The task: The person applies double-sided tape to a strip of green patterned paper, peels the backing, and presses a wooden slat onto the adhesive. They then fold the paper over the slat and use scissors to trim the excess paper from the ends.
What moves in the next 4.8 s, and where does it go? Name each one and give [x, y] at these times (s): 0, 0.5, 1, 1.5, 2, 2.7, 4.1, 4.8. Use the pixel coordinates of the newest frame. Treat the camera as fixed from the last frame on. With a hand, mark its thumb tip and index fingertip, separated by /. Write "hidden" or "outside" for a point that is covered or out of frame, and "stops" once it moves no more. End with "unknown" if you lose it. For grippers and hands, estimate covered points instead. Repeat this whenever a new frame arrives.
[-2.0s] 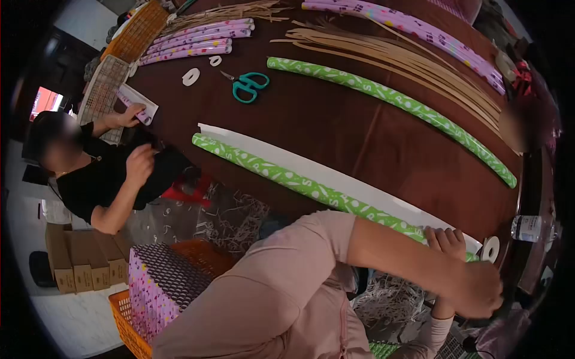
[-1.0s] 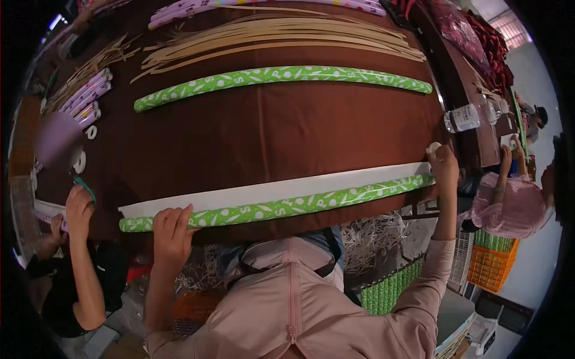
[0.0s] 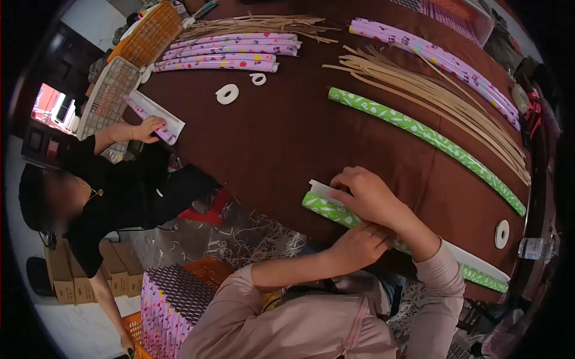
green patterned paper roll with loose white flap: [404, 244] [384, 236] [379, 237] [369, 232] [372, 237] [375, 237] [387, 241] [394, 244]
left hand: [379, 249]/[391, 235] [363, 237]/[355, 219] [310, 191]/[298, 172] [306, 188]/[292, 170] [307, 190]/[291, 168] [309, 191]/[294, 168] [305, 176]/[308, 170] [308, 184]/[308, 179]
right hand: [338, 194]/[340, 182] [322, 187]/[319, 182] [317, 192]/[316, 189] [314, 192]/[314, 188] [317, 191]/[317, 188] [321, 181]/[324, 179] [326, 171]/[330, 171] [327, 173]/[331, 171]

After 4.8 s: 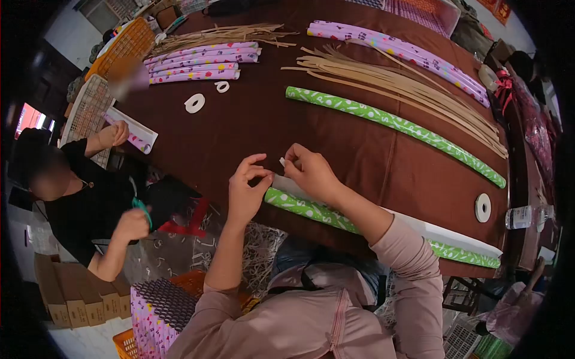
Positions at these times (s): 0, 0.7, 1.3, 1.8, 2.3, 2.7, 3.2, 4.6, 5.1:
green patterned paper roll with loose white flap: [364, 227] [362, 228] [359, 226] [362, 227] [365, 229] [358, 226] [383, 231] [418, 242] [413, 242]
white tape backing strip: [282, 162] [283, 161] [281, 162] [278, 166] [282, 162] [313, 169] [356, 159] hidden hidden
left hand: [270, 177]/[269, 172] [273, 176]/[269, 156] [273, 175]/[270, 154] [273, 176]/[270, 154] [268, 169]/[270, 152] [345, 229]/[339, 201] [361, 238]/[370, 224] stops
right hand: [286, 164]/[291, 163] [286, 163]/[291, 162] [285, 167]/[287, 161] [284, 169]/[287, 164] [286, 162]/[290, 159] [302, 144]/[306, 146] [357, 119]/[356, 122] unknown

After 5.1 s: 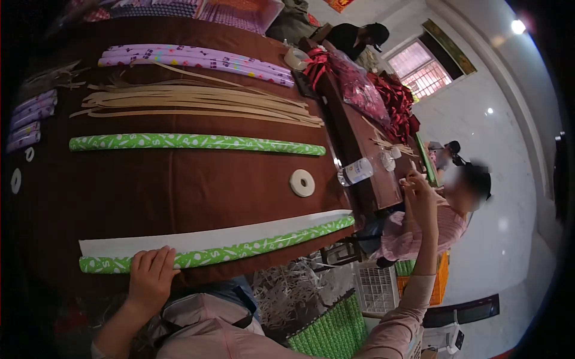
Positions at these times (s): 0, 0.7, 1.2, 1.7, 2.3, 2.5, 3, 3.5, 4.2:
green patterned paper roll with loose white flap: [232, 250] [150, 248] [193, 249] [195, 245] [228, 249] [256, 244] [224, 251] [232, 257] [225, 260]
teal-handled scissors: [22, 227] [22, 227] [22, 227] [22, 227] [22, 227] [48, 203] [111, 182] [288, 267] [261, 243]
left hand: [174, 273]/[171, 252] [170, 269]/[170, 254] [176, 274]/[175, 259] [178, 277]/[173, 261] [124, 295]/[118, 277] [120, 275]/[115, 255] [172, 272]/[175, 254] [170, 273]/[171, 254] [171, 273]/[170, 254]
right hand: [407, 189]/[409, 180] [131, 293]/[119, 286] [90, 273]/[89, 268] [84, 261]/[84, 257] [41, 243]/[33, 228] [53, 201]/[44, 182] [130, 200]/[133, 189] [305, 299]/[283, 267] [287, 253]/[266, 266]

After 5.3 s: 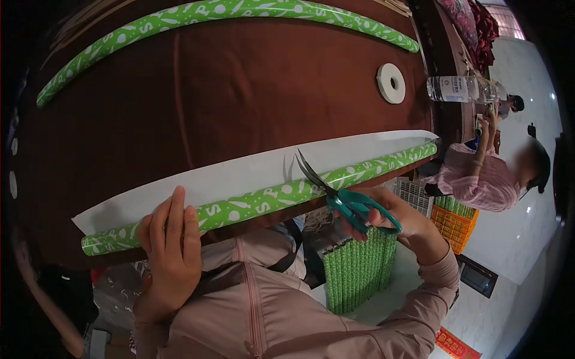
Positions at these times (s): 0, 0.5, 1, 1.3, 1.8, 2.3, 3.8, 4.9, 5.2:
green patterned paper roll with loose white flap: [272, 197] [273, 195] [261, 199] [252, 201] [247, 203] [242, 205] [260, 203] [231, 210] [228, 211]
teal-handled scissors: [343, 200] [342, 200] [328, 224] [307, 211] [304, 209] [302, 210] [335, 239] [264, 244] [262, 243]
right hand: [376, 220]/[335, 214] [368, 221]/[332, 211] [364, 249]/[323, 229] [334, 234]/[311, 228] [327, 235]/[308, 226] [325, 235]/[306, 226] [296, 248]/[322, 208] [272, 260]/[268, 244] [272, 259]/[267, 243]

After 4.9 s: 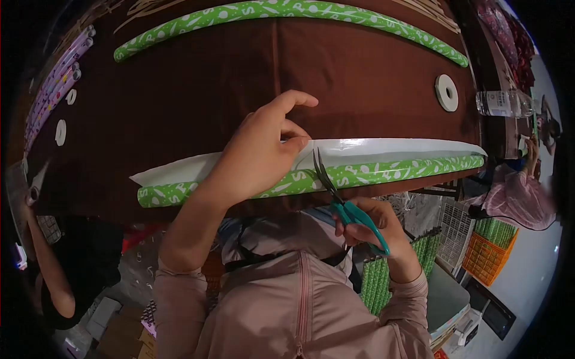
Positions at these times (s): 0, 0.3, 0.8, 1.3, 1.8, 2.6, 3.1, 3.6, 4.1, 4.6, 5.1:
green patterned paper roll with loose white flap: [314, 177] [311, 177] [310, 177] [306, 178] [305, 178] [305, 178] [305, 178] [308, 178] [334, 174] [348, 173] [330, 171]
teal-handled scissors: [344, 207] [343, 206] [344, 208] [348, 210] [344, 207] [342, 207] [342, 206] [386, 196] [393, 155] [411, 165] [375, 200]
right hand: [342, 232]/[338, 218] [342, 231]/[338, 217] [340, 232]/[337, 215] [345, 231]/[342, 221] [341, 227]/[338, 217] [338, 227]/[335, 217] [339, 223]/[335, 216] [372, 222]/[371, 192] [381, 175]/[400, 154] [390, 186]/[412, 160] [375, 225]/[371, 207]

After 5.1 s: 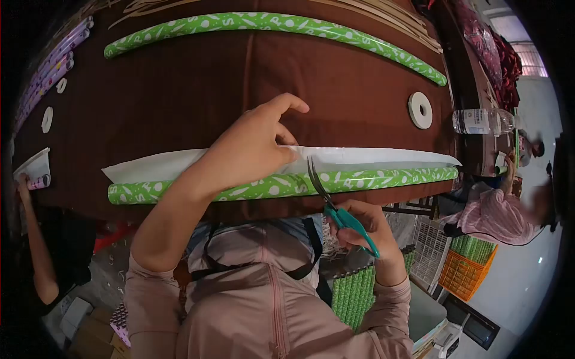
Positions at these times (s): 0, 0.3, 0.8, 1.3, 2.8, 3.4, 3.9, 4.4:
green patterned paper roll with loose white flap: [289, 181] [286, 182] [283, 182] [283, 182] [280, 183] [279, 183] [281, 182] [309, 181]
teal-handled scissors: [336, 212] [333, 211] [335, 211] [337, 211] [332, 213] [332, 213] [357, 200] [383, 169]
left hand: [294, 154]/[304, 110] [292, 153]/[300, 106] [294, 152]/[297, 101] [296, 153]/[296, 99] [295, 155]/[296, 102] [294, 156]/[297, 102] [294, 156]/[297, 102] [295, 144]/[310, 115]
right hand: [335, 237]/[331, 220] [331, 233]/[328, 219] [332, 232]/[330, 218] [335, 232]/[332, 219] [329, 234]/[329, 220] [328, 233]/[327, 218] [349, 226]/[348, 203] [371, 186]/[383, 169]

